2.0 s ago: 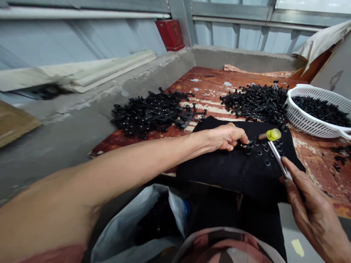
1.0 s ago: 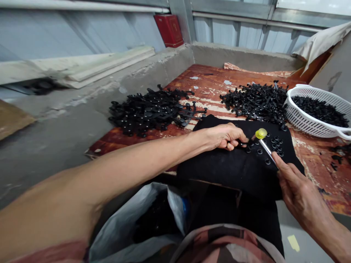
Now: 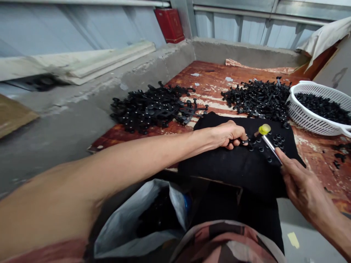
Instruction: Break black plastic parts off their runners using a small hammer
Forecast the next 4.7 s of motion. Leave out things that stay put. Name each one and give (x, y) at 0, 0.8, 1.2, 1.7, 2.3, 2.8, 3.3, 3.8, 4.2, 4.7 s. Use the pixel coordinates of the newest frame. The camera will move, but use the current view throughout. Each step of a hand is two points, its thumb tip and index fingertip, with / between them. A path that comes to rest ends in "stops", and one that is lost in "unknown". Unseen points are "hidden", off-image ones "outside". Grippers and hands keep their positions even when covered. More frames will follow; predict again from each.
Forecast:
small hammer with yellow and black tips: hidden (281, 169) (298, 166) (307, 176) (306, 176) (294, 171) (289, 166) (300, 171) (310, 182) (308, 180)
black plastic lattice piece with arms: (242, 142) (259, 181) (260, 169) (242, 150) (244, 151) (259, 182) (258, 172) (253, 151) (250, 144) (251, 143)
left hand: (246, 141)/(245, 143) (256, 196)/(259, 185) (277, 178)/(265, 173) (255, 145)/(252, 146) (259, 144)/(257, 146) (286, 177)/(269, 178) (266, 177)/(268, 168) (257, 156)/(258, 157) (254, 145)/(255, 149) (254, 145)/(255, 148)

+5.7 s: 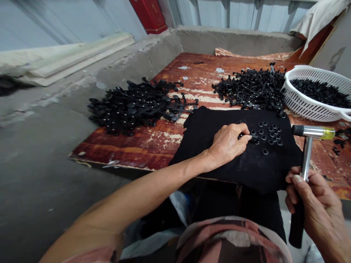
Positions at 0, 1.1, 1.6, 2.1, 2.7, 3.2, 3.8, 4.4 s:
small hammer with yellow and black tips: (305, 168) (283, 154) (308, 153) (299, 163) (289, 163) (304, 170) stops
black plastic lattice piece with arms: (245, 135) (247, 134) (247, 134) (246, 134) (269, 181) (257, 158) stops
left hand: (248, 136)/(249, 140) (248, 138)/(247, 141) (248, 138)/(247, 141) (243, 138)/(244, 127) (267, 175)/(264, 181) (260, 151)/(250, 159) stops
right hand: (293, 176)/(292, 170) (294, 182)/(293, 153) (300, 179)/(301, 149) (297, 177)/(297, 153) (282, 170)/(278, 167) (297, 174)/(294, 169) stops

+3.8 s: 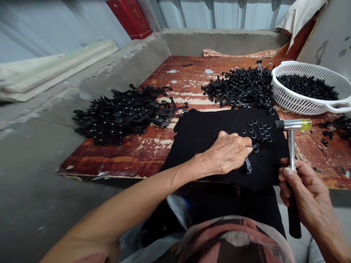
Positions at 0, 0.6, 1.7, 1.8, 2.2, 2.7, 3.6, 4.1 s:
small hammer with yellow and black tips: (292, 162) (292, 162) (285, 168) (288, 168) (304, 166) (304, 168) (295, 174) (298, 174)
black plastic lattice piece with arms: (247, 156) (248, 157) (250, 156) (250, 156) (250, 157) (250, 159) (201, 146) (174, 101)
left hand: (250, 148)/(241, 157) (251, 149)/(242, 157) (249, 152)/(243, 160) (249, 151)/(242, 160) (250, 152)/(242, 159) (248, 153)/(241, 159) (241, 166)/(244, 166) (197, 117)/(200, 113)
right hand: (285, 167)/(283, 162) (286, 167)/(283, 163) (295, 194)/(292, 166) unknown

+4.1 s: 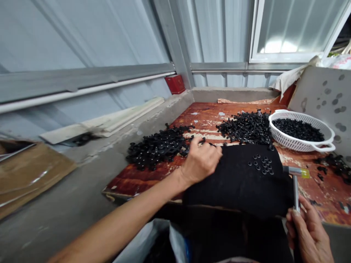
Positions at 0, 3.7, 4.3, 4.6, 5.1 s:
small hammer with yellow and black tips: (297, 203) (298, 199) (296, 198) (285, 198) (273, 196)
black plastic lattice piece with arms: hidden (232, 167) (235, 165) (254, 198) (260, 208)
left hand: (217, 153)/(219, 150) (235, 169)/(230, 162) (236, 170)/(234, 168) (255, 205)/(255, 206) (252, 212)/(255, 210)
right hand: (289, 210)/(295, 196) (288, 207)/(294, 197) (289, 205)/(295, 193) (278, 206)/(277, 203) (264, 202)/(265, 201)

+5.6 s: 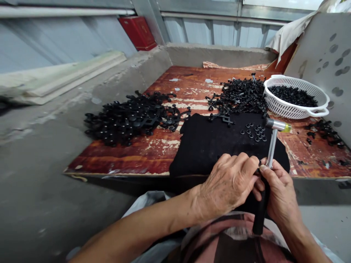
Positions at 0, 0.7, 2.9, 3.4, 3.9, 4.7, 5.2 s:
small hammer with yellow and black tips: (269, 162) (273, 165) hidden hidden (277, 152) (259, 139) (260, 136)
black plastic lattice piece with arms: (257, 172) (242, 169) (239, 130) stops
left hand: (252, 174)/(254, 168) (235, 166)/(231, 150) (240, 127)/(233, 134) (239, 127)/(233, 135) (239, 128)/(231, 133) (235, 129)/(231, 135) (236, 129)/(229, 134)

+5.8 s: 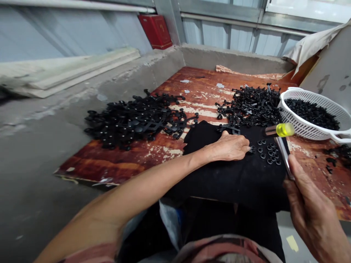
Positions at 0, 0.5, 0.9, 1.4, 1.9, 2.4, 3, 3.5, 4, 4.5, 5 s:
small hammer with yellow and black tips: (287, 162) (286, 166) (287, 172) (286, 175) (308, 188) (306, 189) (305, 189) (305, 189) (300, 188) (282, 165) (302, 162)
black plastic lattice piece with arms: (249, 149) (251, 149) (266, 184) (264, 194) (254, 155) (256, 156) (256, 156) (256, 156) (255, 157) (256, 153) (257, 154)
left hand: (246, 147)/(239, 154) (251, 150)/(244, 158) (269, 190)/(276, 178) (270, 192)/(264, 180) (255, 148)/(254, 140) (257, 148)/(255, 141) (258, 148)/(255, 142) (257, 148)/(255, 142) stops
right hand: (284, 185)/(282, 157) (282, 178)/(277, 161) (275, 178)/(272, 175) (273, 180)/(273, 180) (294, 190)/(291, 186) (294, 191)/(291, 187) (293, 192)/(290, 187) (294, 192)/(290, 187) (293, 193)/(286, 184) (292, 187)/(288, 160) (298, 185)/(299, 158)

